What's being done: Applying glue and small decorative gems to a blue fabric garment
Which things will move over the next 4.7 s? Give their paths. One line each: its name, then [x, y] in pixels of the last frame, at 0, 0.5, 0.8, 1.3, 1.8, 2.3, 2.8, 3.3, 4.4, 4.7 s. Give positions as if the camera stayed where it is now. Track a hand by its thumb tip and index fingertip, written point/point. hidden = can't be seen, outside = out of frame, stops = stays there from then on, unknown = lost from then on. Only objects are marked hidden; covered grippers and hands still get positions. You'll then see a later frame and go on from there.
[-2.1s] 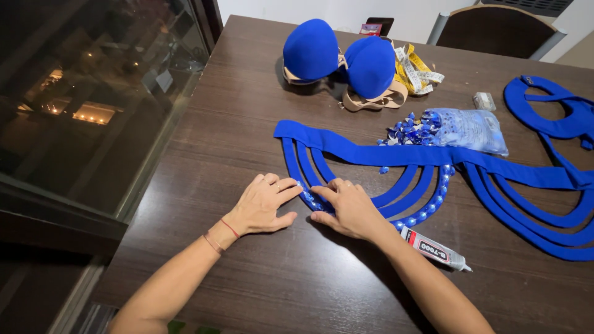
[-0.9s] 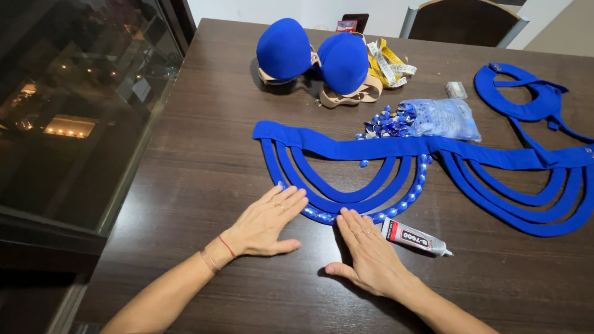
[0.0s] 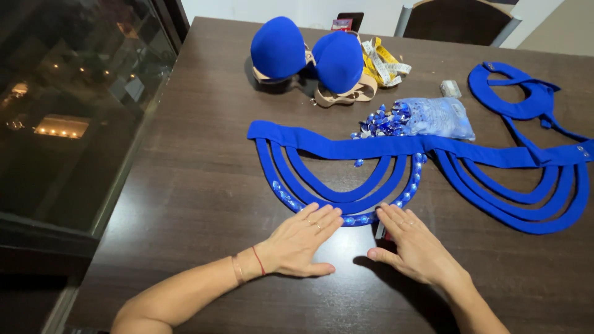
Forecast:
B-7000 glue tube: [388, 234] [388, 234] [388, 234] [418, 230] [470, 204] [466, 190] [407, 217] [391, 233] [495, 220] [495, 230]
small blue gem: hidden hidden hidden hidden hidden hidden [370, 239] hidden [368, 281] [369, 276]
left hand: [334, 270]/[341, 219] [347, 272]/[353, 222] [348, 260]/[354, 210] [365, 123]/[361, 120] [358, 115]/[362, 120] [358, 175]/[355, 176] [368, 242]/[368, 239] [367, 261]/[366, 257] [362, 288]/[369, 282] [365, 283]/[369, 276]
right hand: [369, 255]/[379, 211] [380, 239]/[395, 200] [392, 245]/[407, 196] [413, 246]/[406, 226] [444, 224]/[450, 228] [434, 195]/[424, 195] [400, 212]/[385, 212] [384, 231]/[371, 229] [537, 209]/[495, 215] [535, 211]/[494, 230]

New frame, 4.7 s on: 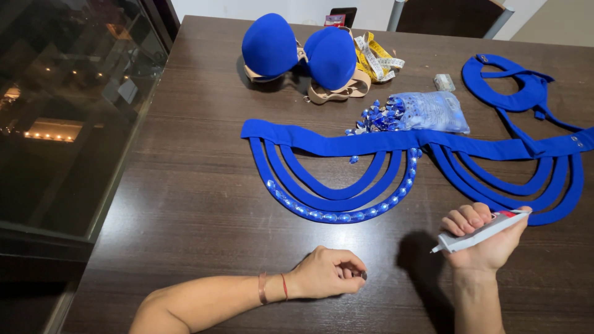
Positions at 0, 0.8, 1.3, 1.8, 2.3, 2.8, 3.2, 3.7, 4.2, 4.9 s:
B-7000 glue tube: [481, 231] [479, 233] [478, 233] [471, 234] [468, 234] [466, 234] [466, 234] [468, 235] [468, 234] [453, 193]
small blue gem: [364, 276] [366, 285] [366, 284] [362, 292] [363, 296] [363, 296] [363, 297] [363, 296] [364, 296] [367, 208]
left hand: [360, 282]/[364, 275] [363, 290]/[364, 282] [364, 290]/[364, 281] [361, 292]/[362, 287] [362, 293]/[357, 289] [362, 295]/[357, 290] [361, 295]/[356, 290] [362, 295]/[358, 290] [362, 296]/[359, 290] [365, 216]/[365, 203]
right hand: [527, 206]/[487, 226] [524, 207]/[488, 228] [521, 206]/[486, 227] [513, 205]/[477, 228] [510, 205]/[474, 226] [507, 205]/[473, 226] [507, 205]/[473, 227] [508, 205]/[475, 228] [510, 206]/[476, 228] [514, 167]/[461, 183]

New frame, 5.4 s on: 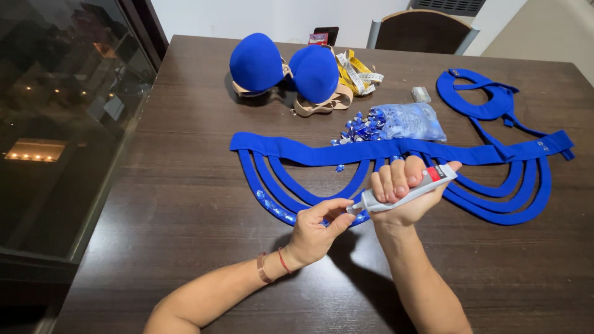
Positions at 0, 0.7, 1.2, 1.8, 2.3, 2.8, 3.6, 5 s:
B-7000 glue tube: [408, 189] [407, 190] [410, 190] [411, 190] [413, 189] [405, 179] [414, 241] [415, 244]
small blue gem: [353, 210] [350, 209] [352, 210] [350, 210] [348, 207] [349, 207] [322, 242] [333, 269]
left hand: [352, 214]/[351, 201] [349, 214]/[349, 200] [351, 216]/[350, 202] [349, 215]/[349, 201] [348, 213]/[346, 198] [348, 215]/[346, 199] [320, 250]/[322, 239] [334, 270]/[338, 271]
right hand: [457, 166]/[415, 185] [458, 168]/[413, 190] [460, 166]/[417, 189] [460, 165]/[418, 189] [464, 165]/[421, 189] [460, 158]/[415, 170] [408, 218]/[406, 232] [342, 272]/[336, 271]

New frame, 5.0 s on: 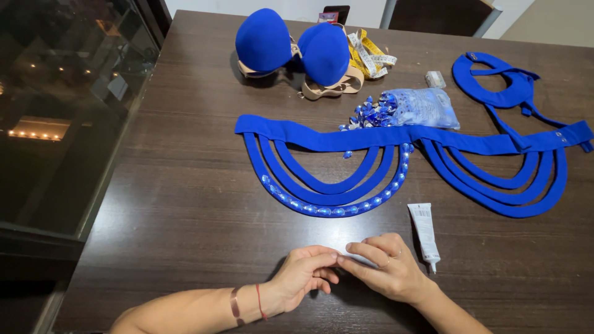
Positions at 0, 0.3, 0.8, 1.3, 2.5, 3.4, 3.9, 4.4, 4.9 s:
small blue gem: [337, 256] [341, 260] [339, 265] hidden [346, 266] [344, 269] [343, 271] stops
left hand: [338, 257]/[342, 259] [339, 260]/[344, 263] [339, 266]/[343, 272] [341, 264]/[344, 273] [342, 267]/[341, 257] [341, 269]/[339, 261] [336, 267]/[333, 267] [336, 268]/[329, 271] [330, 265]/[328, 269]
right hand: [347, 260]/[341, 258] [349, 263]/[344, 258] [346, 270]/[346, 269] [347, 273]/[347, 270] [348, 267]/[352, 262] [345, 270]/[349, 265] [343, 274]/[346, 265] stops

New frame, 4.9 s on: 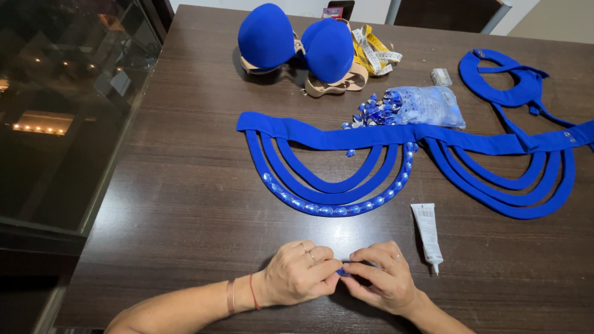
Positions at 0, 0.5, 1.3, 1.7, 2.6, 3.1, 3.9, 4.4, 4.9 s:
small blue gem: [343, 271] [299, 215] [255, 147] [276, 193] [322, 264] stops
left hand: [333, 264]/[331, 269] [295, 215]/[294, 213] [250, 147]/[244, 142] [272, 195]/[267, 192] [315, 265]/[305, 260] [314, 267]/[305, 258] [317, 270]/[307, 261] [317, 270]/[307, 261] [315, 263]/[309, 257]
right hand: [342, 275]/[348, 266] [341, 280]/[350, 259] [340, 281]/[346, 261] [336, 265]/[338, 249] [319, 267]/[325, 257] [323, 265]/[328, 258] [323, 268]/[328, 260] [323, 268]/[329, 260] [322, 264]/[328, 256]

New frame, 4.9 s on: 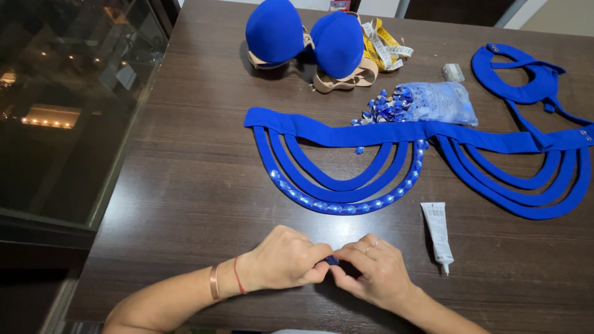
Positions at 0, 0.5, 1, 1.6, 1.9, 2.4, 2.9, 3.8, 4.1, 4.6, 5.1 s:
small blue gem: [331, 261] [339, 246] [338, 246] [323, 214] [309, 215] [272, 157] [265, 160] stops
left hand: [323, 262]/[317, 255] [326, 231]/[336, 214] [336, 253]/[347, 232] [320, 219]/[322, 208] [305, 219]/[307, 209] [258, 182]/[250, 163] [267, 183]/[254, 163] [268, 182]/[259, 163] [269, 183]/[266, 164] [267, 182]/[264, 164] [274, 185]/[271, 158]
right hand: [331, 263]/[337, 255] [340, 249]/[339, 234] [343, 251]/[336, 236] [327, 225]/[328, 209] [311, 225]/[313, 210] [272, 161]/[280, 155] [262, 164]/[272, 158] [276, 153]/[280, 154] [271, 165]/[275, 162] [274, 161]/[278, 160] [329, 150]/[327, 144]

